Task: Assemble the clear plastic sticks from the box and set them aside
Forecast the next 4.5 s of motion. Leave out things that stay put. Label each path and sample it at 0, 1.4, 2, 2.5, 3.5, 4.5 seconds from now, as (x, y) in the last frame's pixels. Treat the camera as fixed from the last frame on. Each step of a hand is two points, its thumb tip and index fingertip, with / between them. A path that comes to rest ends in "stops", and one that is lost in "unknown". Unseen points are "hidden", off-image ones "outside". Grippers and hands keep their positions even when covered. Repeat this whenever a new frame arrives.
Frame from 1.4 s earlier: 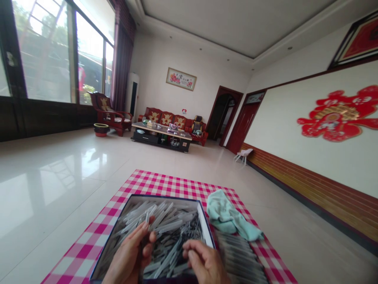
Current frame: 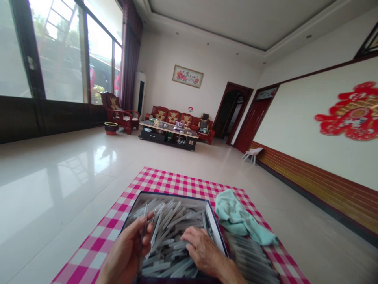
clear plastic pen barrel: (142, 235) (145, 237) (155, 240) (162, 244) (177, 251) (192, 264)
clear plastic pen cap: hidden hidden hidden (193, 227) (187, 242) (201, 252)
left hand: (148, 218)/(152, 215) (149, 218)/(155, 216) (164, 221)/(167, 221) unknown
right hand: (190, 245)/(181, 244) (196, 231)/(194, 240) (191, 231)/(188, 229) (196, 224)/(194, 217) (190, 236)/(186, 232) (206, 245)/(198, 238)

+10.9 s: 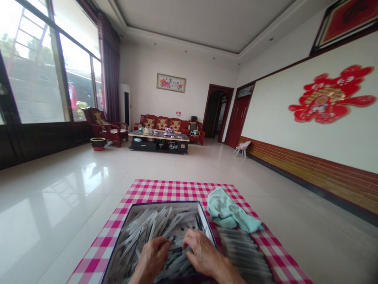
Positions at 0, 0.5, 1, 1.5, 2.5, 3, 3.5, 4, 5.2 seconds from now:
clear plastic pen barrel: hidden (184, 231) (173, 240) (149, 229) (116, 235) (123, 232) (130, 241) (150, 243) (162, 251)
thin black pen refill: hidden hidden hidden hidden hidden hidden hidden (148, 235) (148, 243)
left hand: (169, 241)/(173, 251) (171, 239)/(172, 237) unknown
right hand: (189, 253)/(182, 250) (189, 222)/(188, 221) (180, 230)/(179, 227) (182, 231)/(180, 230) (137, 246)/(132, 248) (143, 244)/(136, 244) (141, 255)/(135, 254) (178, 238)/(173, 237) (200, 237)/(199, 235)

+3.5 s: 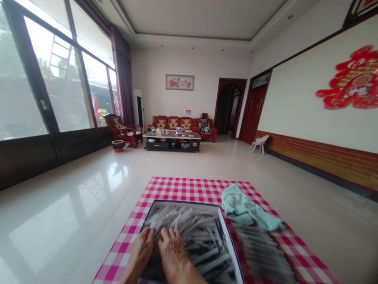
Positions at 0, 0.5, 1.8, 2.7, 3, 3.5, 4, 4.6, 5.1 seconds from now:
clear plastic pen barrel: (151, 230) (169, 232) (179, 240) (182, 242) (182, 242) (184, 243) (186, 247) (187, 250) (189, 250)
thin black pen refill: hidden (166, 225) (167, 232) (166, 230) (165, 232) (166, 233) (166, 234) (165, 235) (164, 237)
left hand: (157, 226)/(155, 238) (172, 237)/(173, 233) (179, 246)/(182, 238) (182, 247)/(185, 235) (184, 251)/(186, 236) (184, 251)/(188, 236) (186, 255)/(191, 239) (187, 251)/(189, 262) (187, 252)/(186, 267)
right hand: (162, 242)/(156, 241) (194, 229)/(189, 228) (215, 229)/(213, 228) (204, 235)/(200, 236) (198, 234)/(197, 233) (195, 236)/(193, 232) (193, 239)/(191, 236) (193, 242)/(191, 241) (193, 241)/(194, 252)

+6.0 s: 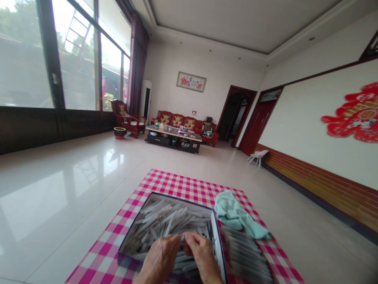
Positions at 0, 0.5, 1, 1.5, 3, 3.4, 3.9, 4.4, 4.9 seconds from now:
clear plastic pen barrel: (181, 238) (181, 238) (182, 242) (183, 242) hidden hidden (174, 230) (161, 228) (156, 222)
thin black pen refill: (160, 226) (161, 227) (161, 225) (161, 225) (161, 225) (162, 217) (163, 214) hidden hidden
left hand: (177, 241)/(180, 250) (178, 240)/(179, 249) (179, 242)/(177, 257) (179, 243)/(180, 253) (181, 245)/(180, 256) (179, 242)/(183, 234) (175, 218)/(173, 215) (167, 221)/(167, 218) (162, 217)/(161, 222)
right hand: (185, 232)/(182, 240) (189, 230)/(183, 238) (190, 239)/(184, 237) (189, 230)/(189, 252) (188, 238)/(191, 255) (193, 230)/(193, 250) (186, 230)/(179, 255) (190, 237)/(183, 247) (208, 227)/(201, 226)

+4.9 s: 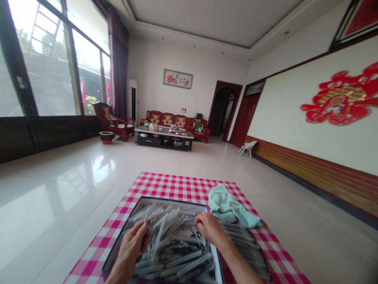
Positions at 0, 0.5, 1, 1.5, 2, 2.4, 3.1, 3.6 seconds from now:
clear plastic pen barrel: (144, 229) (153, 232) (171, 234) (174, 240) (174, 242) (175, 245) stops
clear plastic pen cap: hidden hidden (185, 227) (184, 232) (182, 236) (182, 239) (182, 240) (182, 236)
left hand: (151, 223)/(151, 228) (160, 226)/(155, 244) (171, 237)/(176, 230) (173, 242)/(180, 235) (174, 246)/(180, 246) (173, 247)/(174, 260) (174, 248)/(175, 260) (176, 244)/(172, 263)
right hand: (201, 224)/(195, 225) (197, 229)/(194, 225) (189, 222)/(187, 221) (190, 226)/(187, 224) (186, 230)/(184, 228) (183, 235)/(183, 231) (185, 230)/(183, 239) (187, 232)/(181, 229)

